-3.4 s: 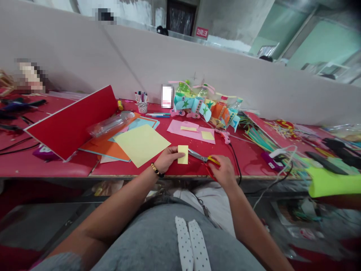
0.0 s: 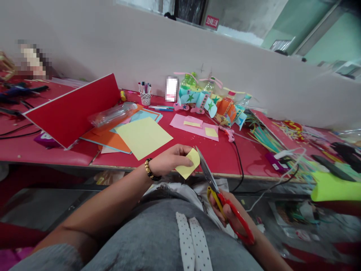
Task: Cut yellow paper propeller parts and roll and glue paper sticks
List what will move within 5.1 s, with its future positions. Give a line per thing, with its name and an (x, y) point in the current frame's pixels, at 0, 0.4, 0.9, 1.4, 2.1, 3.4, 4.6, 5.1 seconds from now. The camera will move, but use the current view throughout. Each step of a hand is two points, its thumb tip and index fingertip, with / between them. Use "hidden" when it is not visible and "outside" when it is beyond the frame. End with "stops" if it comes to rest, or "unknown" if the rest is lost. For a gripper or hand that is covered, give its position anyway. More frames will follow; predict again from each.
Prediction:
scissors with red and yellow handles: (217, 190) (221, 192) (225, 196) (226, 198) (226, 195) (211, 180) hidden (209, 182)
small yellow paper piece: (188, 164) (186, 164) (186, 167) (186, 167) (184, 172) (193, 152) stops
left hand: (195, 166)/(199, 165) (193, 168)/(197, 169) (189, 171)/(194, 174) (186, 171)/(192, 168) (184, 176)/(188, 177) (196, 151)/(196, 149) (196, 147)/(197, 147) (197, 148)/(198, 147)
right hand: (228, 209)/(214, 205) (234, 210)/(222, 208) (240, 218)/(232, 213) (240, 220)/(235, 214) (235, 214)/(235, 211) (217, 189)/(207, 191) unknown

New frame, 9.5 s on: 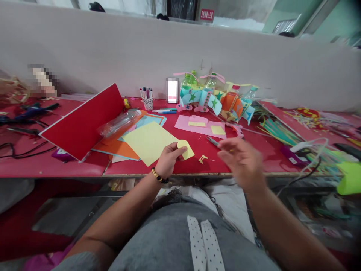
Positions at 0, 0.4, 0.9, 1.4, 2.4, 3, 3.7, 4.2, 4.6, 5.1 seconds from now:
scissors with red and yellow handles: (219, 145) (219, 145) (219, 145) (219, 145) (219, 145) (227, 140) (227, 151) stops
small yellow paper piece: (186, 150) (195, 154) (194, 151) (206, 145) (202, 127) stops
large yellow paper sheet: (149, 142) (149, 142) (149, 142) (149, 142) (149, 142) (149, 142) (149, 142) (165, 148) (183, 153) (185, 155)
left hand: (187, 149)/(186, 150) (196, 152)/(193, 155) (197, 148)/(191, 151) (203, 142)/(198, 146) (199, 147)/(198, 150) (204, 178)/(213, 158) (145, 195)/(154, 188) (159, 178)/(165, 168) (172, 176)/(176, 170) (171, 173)/(172, 170)

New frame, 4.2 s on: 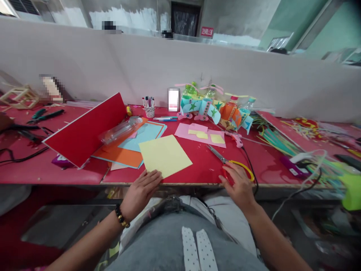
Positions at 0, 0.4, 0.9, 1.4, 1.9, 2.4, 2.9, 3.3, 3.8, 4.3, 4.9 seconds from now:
large yellow paper sheet: (165, 156) (182, 162) (185, 163) (184, 159) stops
left hand: (158, 187)/(163, 177) (170, 186)/(175, 179) (169, 182)/(171, 179) (170, 171)/(162, 177) (171, 172)/(162, 177) (170, 172)/(162, 177) (170, 173)/(161, 177) (171, 172)/(161, 177) (170, 172)/(161, 177) (168, 172)/(166, 167) (189, 187)/(194, 176)
right hand: (222, 176)/(222, 167) (201, 186)/(198, 174) (206, 180)/(203, 178) (203, 171)/(205, 171) (203, 172)/(206, 173) (203, 171)/(205, 172) (203, 172)/(206, 174) (203, 172)/(206, 173) (203, 172)/(206, 173) (202, 172)/(206, 172) (203, 172)/(204, 167)

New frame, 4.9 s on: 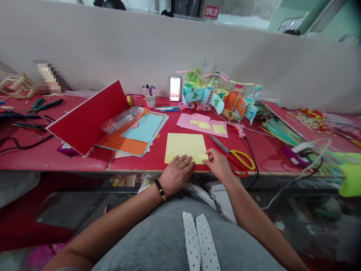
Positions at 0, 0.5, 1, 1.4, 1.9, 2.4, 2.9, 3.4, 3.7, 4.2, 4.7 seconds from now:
left hand: (192, 173)/(196, 164) (191, 175)/(196, 164) (190, 173)/(195, 165) (183, 172)/(187, 165) (168, 172)/(171, 165) (167, 172)/(170, 166) (179, 177)/(185, 165) (179, 175)/(186, 166) (180, 175)/(186, 167) (180, 174)/(186, 167) (174, 175)/(180, 167)
right hand: (205, 160)/(206, 155) (195, 173)/(192, 161) (195, 178)/(194, 162) (196, 178)/(196, 162) unknown

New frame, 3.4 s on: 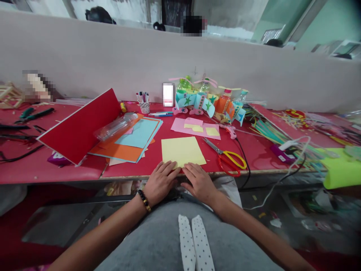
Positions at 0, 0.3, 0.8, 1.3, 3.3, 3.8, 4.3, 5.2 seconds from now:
scissors with red and yellow handles: (222, 153) (222, 153) (222, 153) (222, 153) hidden (228, 191) (228, 192) (227, 187)
large yellow paper sheet: (182, 151) (182, 151) (180, 151) (180, 152) (173, 154) stops
left hand: (174, 179)/(181, 169) (175, 179)/(181, 170) (175, 178)/(181, 170) (169, 179)/(175, 170) (192, 173)/(195, 166) stops
right hand: (183, 185)/(182, 169) (182, 169)/(184, 169) (189, 165)/(190, 166) (199, 164)/(199, 164) unknown

